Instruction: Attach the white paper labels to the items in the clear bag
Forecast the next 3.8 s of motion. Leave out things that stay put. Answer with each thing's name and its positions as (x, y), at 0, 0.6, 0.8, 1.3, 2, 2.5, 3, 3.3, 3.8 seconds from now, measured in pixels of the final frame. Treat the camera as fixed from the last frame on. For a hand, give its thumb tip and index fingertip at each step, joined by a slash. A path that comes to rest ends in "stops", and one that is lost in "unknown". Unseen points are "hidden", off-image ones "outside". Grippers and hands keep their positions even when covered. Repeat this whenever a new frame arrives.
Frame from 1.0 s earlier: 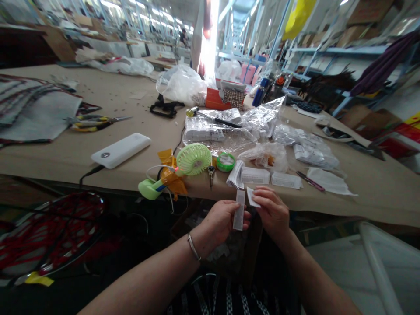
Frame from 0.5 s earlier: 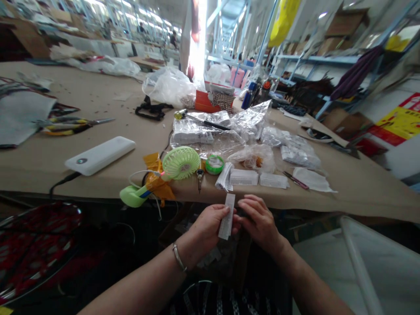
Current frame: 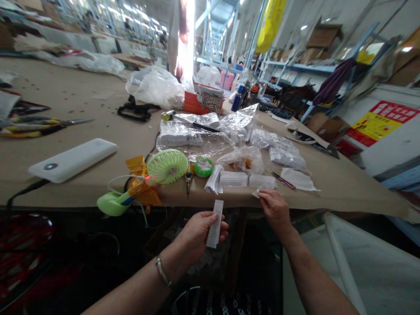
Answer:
stack of white paper labels: (215, 224) (208, 225) (208, 226) (207, 228) (205, 239) (203, 240) (202, 241) (202, 244) (194, 233)
single white paper label: (257, 192) (206, 234) (206, 236) hidden hidden hidden hidden hidden hidden
left hand: (220, 215)/(223, 219) (214, 219)/(216, 218) (214, 218)/(216, 219) (211, 217)/(215, 219) (211, 224)/(215, 229) (210, 226)/(213, 230) (211, 229)/(212, 233) (212, 230)/(213, 234) (201, 221)/(205, 221)
right hand: (261, 198)/(259, 195) (213, 235)/(207, 236) (212, 237)/(206, 239) (219, 227)/(217, 216) (210, 222)/(207, 210) (210, 223)/(208, 209) (206, 222)/(204, 213) (207, 225)/(201, 214) (198, 263)/(202, 216)

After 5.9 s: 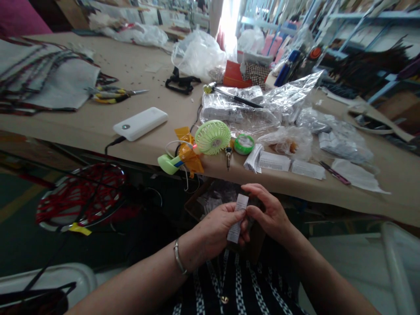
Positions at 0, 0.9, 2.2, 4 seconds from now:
stack of white paper labels: (238, 219) (228, 191) (227, 172) hidden
left hand: (251, 211)/(249, 219) (236, 194)/(235, 204) (223, 171)/(227, 176) (209, 219)/(214, 216)
right hand: (247, 208)/(242, 190) (233, 186)/(235, 190) (232, 172)/(230, 175) unknown

